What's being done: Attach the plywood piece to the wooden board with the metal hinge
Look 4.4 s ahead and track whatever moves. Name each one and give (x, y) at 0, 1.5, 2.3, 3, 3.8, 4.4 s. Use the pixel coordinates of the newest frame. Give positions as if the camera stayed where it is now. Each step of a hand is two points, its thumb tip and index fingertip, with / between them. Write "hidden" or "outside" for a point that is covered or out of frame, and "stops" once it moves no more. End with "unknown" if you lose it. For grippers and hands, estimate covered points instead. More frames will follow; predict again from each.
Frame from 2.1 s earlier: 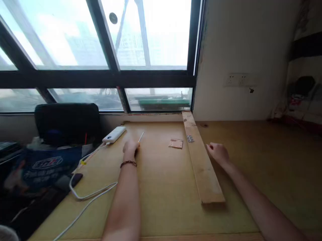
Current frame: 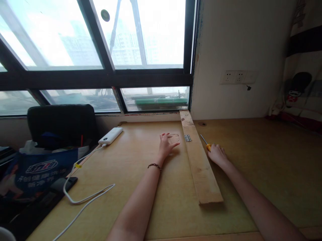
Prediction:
left hand: (179, 143)/(170, 134) (174, 139)/(174, 137) (180, 137)/(180, 139) (181, 139)/(181, 140) (185, 139)/(184, 137) (184, 139)/(184, 138)
right hand: (209, 151)/(212, 148) (202, 142)/(200, 138) (188, 144)/(187, 135) (185, 141)/(183, 138) stops

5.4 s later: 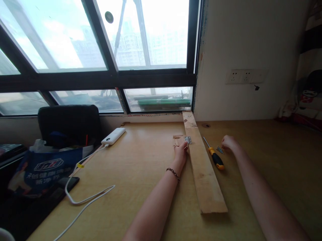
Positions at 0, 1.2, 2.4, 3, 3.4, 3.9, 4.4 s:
small metal screw: (222, 145) (191, 135) hidden hidden hidden hidden hidden
small metal screw: hidden hidden hidden (221, 147) (209, 134) (191, 136) (189, 138)
right hand: (222, 146)/(222, 145) (192, 134)/(191, 134) (213, 140)/(214, 140) (225, 149)/(223, 147) (209, 134)/(209, 132) (191, 136)/(191, 134) (190, 138)/(189, 137)

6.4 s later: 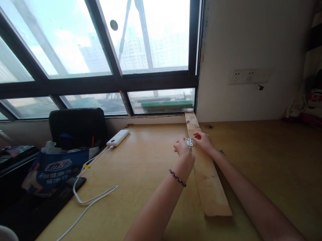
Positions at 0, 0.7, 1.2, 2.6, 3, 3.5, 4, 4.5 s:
yellow and black screwdriver: (214, 150) (211, 142) (163, 127) (171, 148) (171, 148) (164, 130) (177, 120) (175, 121)
right hand: (194, 138)/(195, 136) (208, 142)/(212, 150) (195, 133)/(198, 126) (188, 150)/(187, 133) (188, 150)/(188, 133) (188, 149)/(189, 137) stops

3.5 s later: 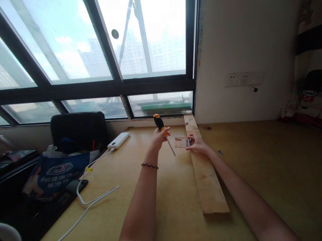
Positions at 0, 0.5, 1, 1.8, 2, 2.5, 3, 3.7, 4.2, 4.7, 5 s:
yellow and black screwdriver: (163, 131) (176, 121) (174, 122) (174, 123) (175, 123) (177, 124) (181, 122) (179, 123) (181, 122) (178, 122) (178, 124)
left hand: (171, 127)/(168, 130) (184, 119)/(180, 121) (183, 121)/(179, 122) (181, 124)/(179, 124) (182, 124)/(180, 124) (184, 126)/(180, 122) (186, 126)/(183, 122) (189, 123)/(183, 124) (187, 123)/(178, 117) (184, 120)/(179, 118) (186, 120)/(180, 120)

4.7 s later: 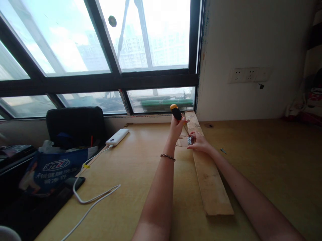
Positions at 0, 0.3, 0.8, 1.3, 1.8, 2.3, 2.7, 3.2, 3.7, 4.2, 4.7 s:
yellow and black screwdriver: (180, 119) (180, 120) (183, 121) (181, 120) (186, 118) (189, 122) (185, 123) (185, 122) (183, 123) (186, 120) (197, 129)
left hand: (186, 117)/(182, 115) (189, 117)/(183, 117) (191, 121)/(182, 116) (188, 119)/(181, 118) (190, 121)/(186, 119) (196, 123)/(189, 122) (195, 124)/(188, 124) (192, 123)/(187, 119) (194, 125)/(188, 120) (189, 123)/(187, 119) (197, 137)/(199, 130)

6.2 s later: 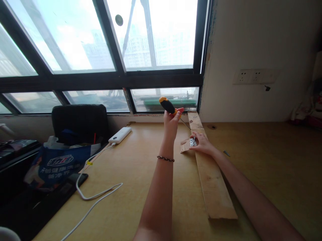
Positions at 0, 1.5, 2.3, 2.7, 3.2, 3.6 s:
yellow and black screwdriver: (175, 112) (184, 119) (188, 120) (189, 120) (191, 121) (191, 122)
left hand: (181, 112)/(176, 110) (190, 120)/(188, 118) (193, 122)/(191, 118) (195, 122)/(194, 119) (196, 123)/(195, 121) (202, 121)/(191, 118)
right hand: (190, 149)/(191, 134) (204, 144)/(198, 145) stops

